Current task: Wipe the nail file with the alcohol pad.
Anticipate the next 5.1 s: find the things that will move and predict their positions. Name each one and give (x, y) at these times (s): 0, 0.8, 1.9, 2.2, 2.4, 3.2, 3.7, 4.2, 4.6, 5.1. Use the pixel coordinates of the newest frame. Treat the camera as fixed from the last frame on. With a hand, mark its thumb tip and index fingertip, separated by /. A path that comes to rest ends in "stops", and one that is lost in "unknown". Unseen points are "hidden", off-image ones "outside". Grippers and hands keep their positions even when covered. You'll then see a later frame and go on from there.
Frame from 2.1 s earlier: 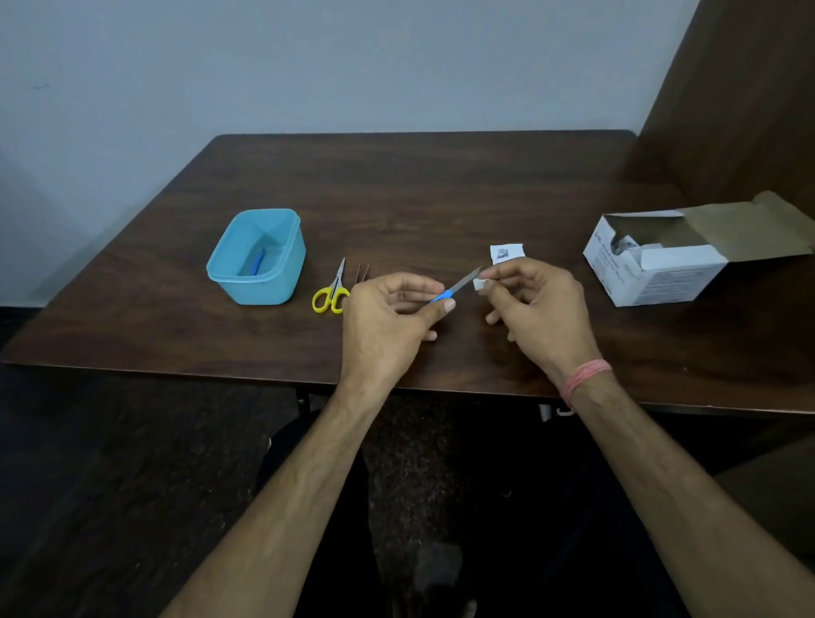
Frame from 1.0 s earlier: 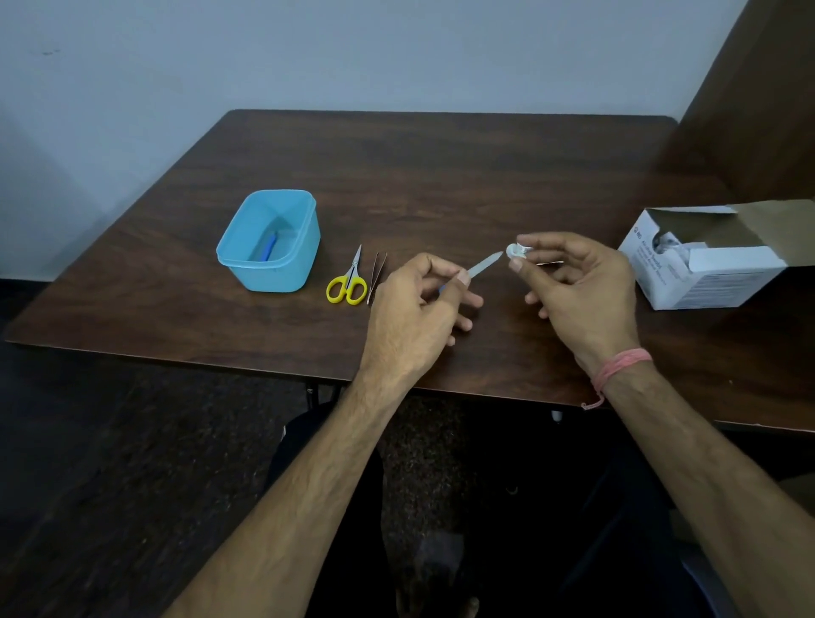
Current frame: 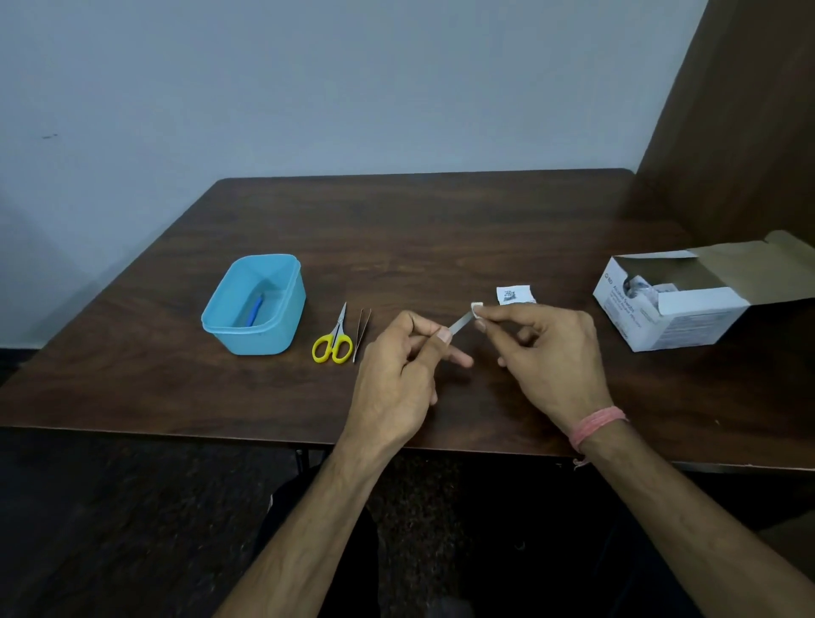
small white alcohol pad: (478, 310) (482, 311) (476, 312) (483, 309) (488, 307) (491, 306) (488, 308) (498, 297) (485, 309) (487, 309)
left hand: (439, 328)/(439, 343) (449, 341)/(453, 344) (445, 339)/(449, 338) (446, 339)/(450, 340) (444, 337)/(451, 338) (444, 340)/(449, 346) (447, 337)/(450, 340) (447, 336)/(449, 316) (448, 337)/(467, 332) (446, 339)/(458, 331)
right hand: (483, 319)/(480, 305) (485, 324)/(479, 315) (484, 320)/(481, 310) (483, 320)/(481, 313) (489, 316)/(487, 309) (497, 311)/(492, 306) (491, 310)/(491, 304) (503, 304)/(501, 296) (491, 319)/(486, 306) (489, 319)/(487, 307)

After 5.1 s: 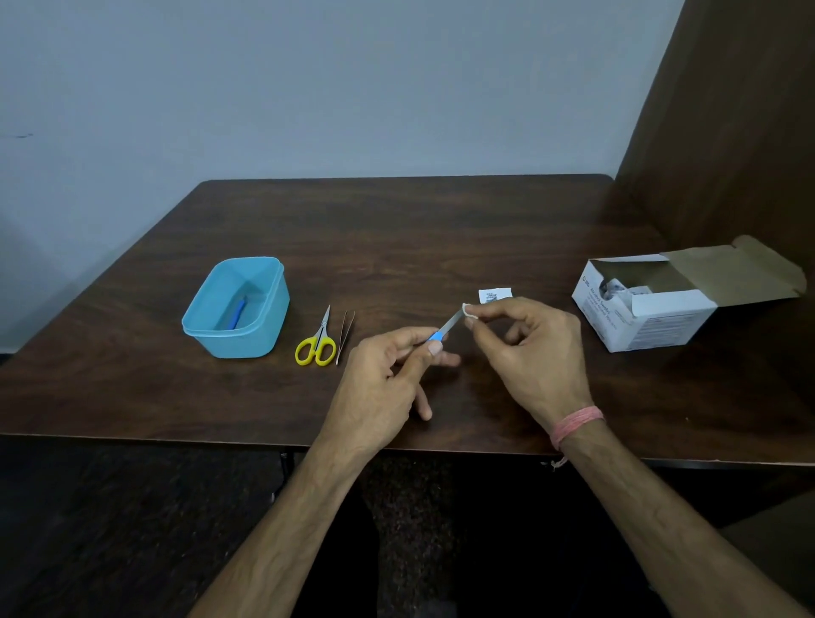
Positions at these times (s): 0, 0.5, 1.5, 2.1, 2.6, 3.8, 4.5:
small white alcohol pad: (469, 311) (465, 310) (483, 308) (467, 318) (474, 313) (460, 327) (461, 326)
left hand: (429, 341)/(441, 332) (427, 340)/(439, 330) (430, 339)/(443, 331) (433, 339)/(447, 333) (433, 346)/(452, 335) (431, 346)/(455, 338) (431, 345)/(457, 341)
right hand: (471, 321)/(468, 309) (470, 321)/(466, 309) (486, 310)/(487, 311) (468, 320)/(464, 308) (474, 316)/(471, 308) (463, 333)/(459, 332) (461, 333)/(458, 330)

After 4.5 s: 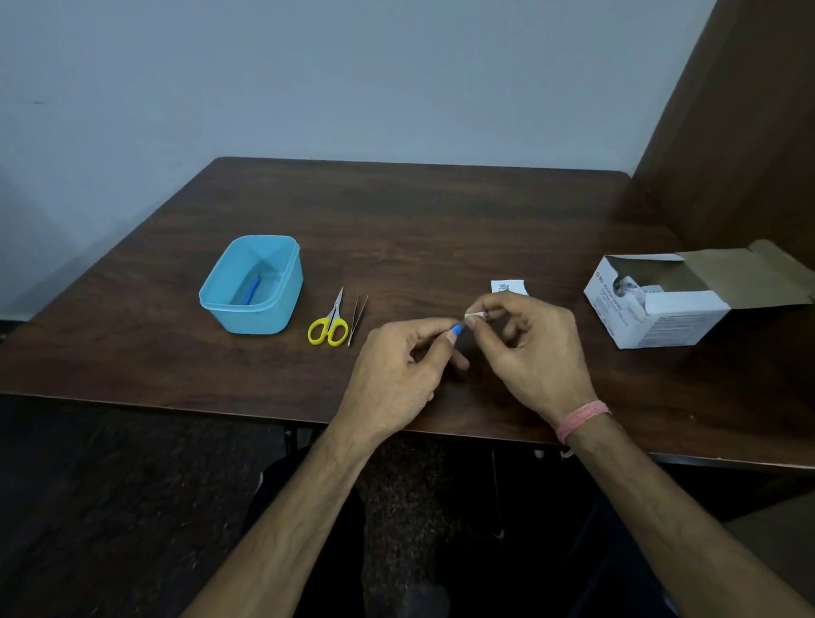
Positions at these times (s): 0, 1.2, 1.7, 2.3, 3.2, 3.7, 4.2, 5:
small white alcohol pad: (474, 315) (488, 305) (472, 315) (480, 311) (509, 297) (484, 307) (469, 318) (473, 325)
left hand: (444, 332)/(470, 329) (441, 332)/(463, 328) (444, 329)/(464, 327) (444, 329)/(464, 329) (435, 324)/(454, 321) (438, 326)/(457, 322) stops
right hand: (474, 321)/(471, 318) (489, 305)/(491, 307) (474, 317)/(473, 313) (478, 314)/(477, 316) (507, 296)/(508, 299) (481, 308)/(488, 314) (475, 327)/(475, 322) (471, 331)/(476, 330)

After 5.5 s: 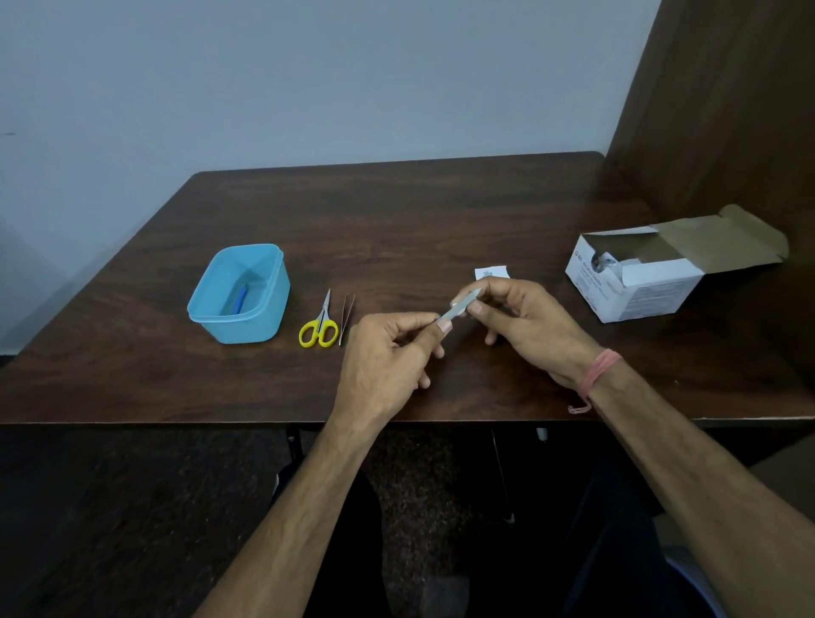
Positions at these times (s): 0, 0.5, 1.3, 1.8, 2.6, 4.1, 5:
small white alcohol pad: (463, 310) (454, 317) (473, 297) (474, 290) (463, 295) (453, 311) (462, 306)
left hand: (439, 318)/(447, 317) (437, 315)/(448, 317) (435, 317)/(443, 322) (435, 318)/(446, 324) (434, 318)/(446, 330) (429, 327)/(453, 319) (430, 332)/(455, 327)
right hand: (470, 308)/(455, 309) (461, 315)/(456, 321) (483, 297)/(471, 289) (479, 295)/(480, 288) (475, 308)/(468, 299) (472, 319)/(462, 312) (476, 315)/(471, 312)

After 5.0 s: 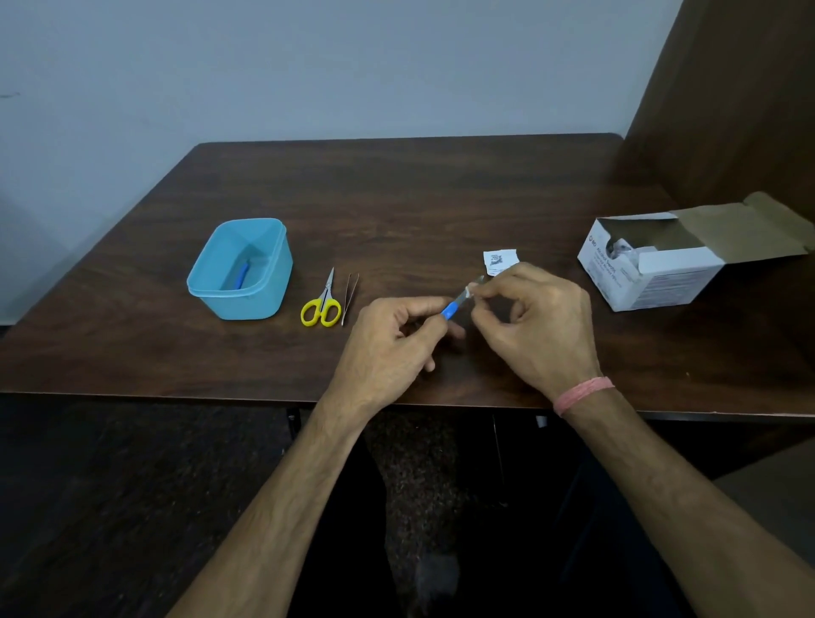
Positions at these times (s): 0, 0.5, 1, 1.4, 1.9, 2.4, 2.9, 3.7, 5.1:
small white alcohol pad: (470, 291) (459, 294) (457, 291) (468, 284) (454, 298) (456, 297) (469, 286) (478, 279) (459, 287)
left hand: (437, 316)/(463, 311) (434, 317)/(462, 306) (427, 305)/(453, 297) (433, 310)/(459, 306) (431, 313)/(458, 312) (430, 309)/(454, 303) (433, 311)/(460, 304) (434, 310)/(458, 302) (432, 305)/(450, 294)
right hand: (484, 300)/(479, 297) (480, 305)/(467, 293) (479, 300)/(468, 286) (486, 294)/(480, 285) (471, 304)/(467, 299) (474, 303)/(467, 297) (483, 294)/(478, 286) (490, 287)/(486, 281) (475, 296)/(470, 287)

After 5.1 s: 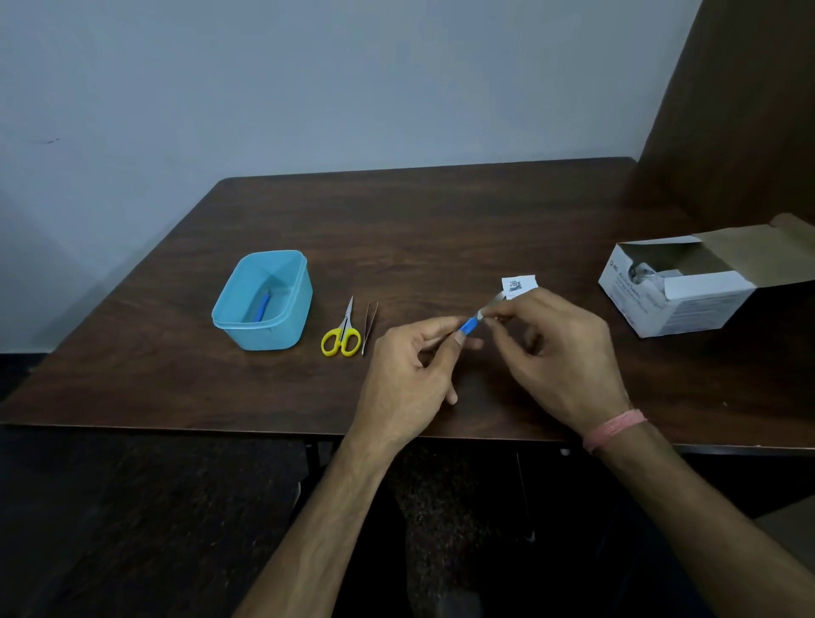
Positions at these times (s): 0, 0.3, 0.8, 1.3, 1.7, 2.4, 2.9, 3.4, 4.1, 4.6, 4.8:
small white alcohol pad: (480, 315) (470, 325) (463, 330) (478, 321) (467, 333) (480, 323) (475, 331) (472, 338) (469, 341) (473, 337) (474, 336)
left hand: (453, 334)/(471, 322) (456, 333)/(472, 316) (452, 337)/(471, 311) (460, 337)/(481, 312) (459, 340)/(483, 317) (458, 328)/(484, 328) (469, 348)/(472, 324) (465, 350)/(473, 325) (465, 349)/(471, 326) (462, 355)/(474, 338) (473, 343)/(472, 333)
right hand: (496, 324)/(491, 315) (487, 337)/(475, 323) (491, 328)/(477, 323) (500, 321)/(488, 317) (486, 330)/(476, 328) (494, 323)/(486, 318) (492, 325)/(484, 323) (487, 331)/(484, 328) (484, 337)/(481, 334) (488, 334)/(486, 332) (490, 332)/(486, 331)

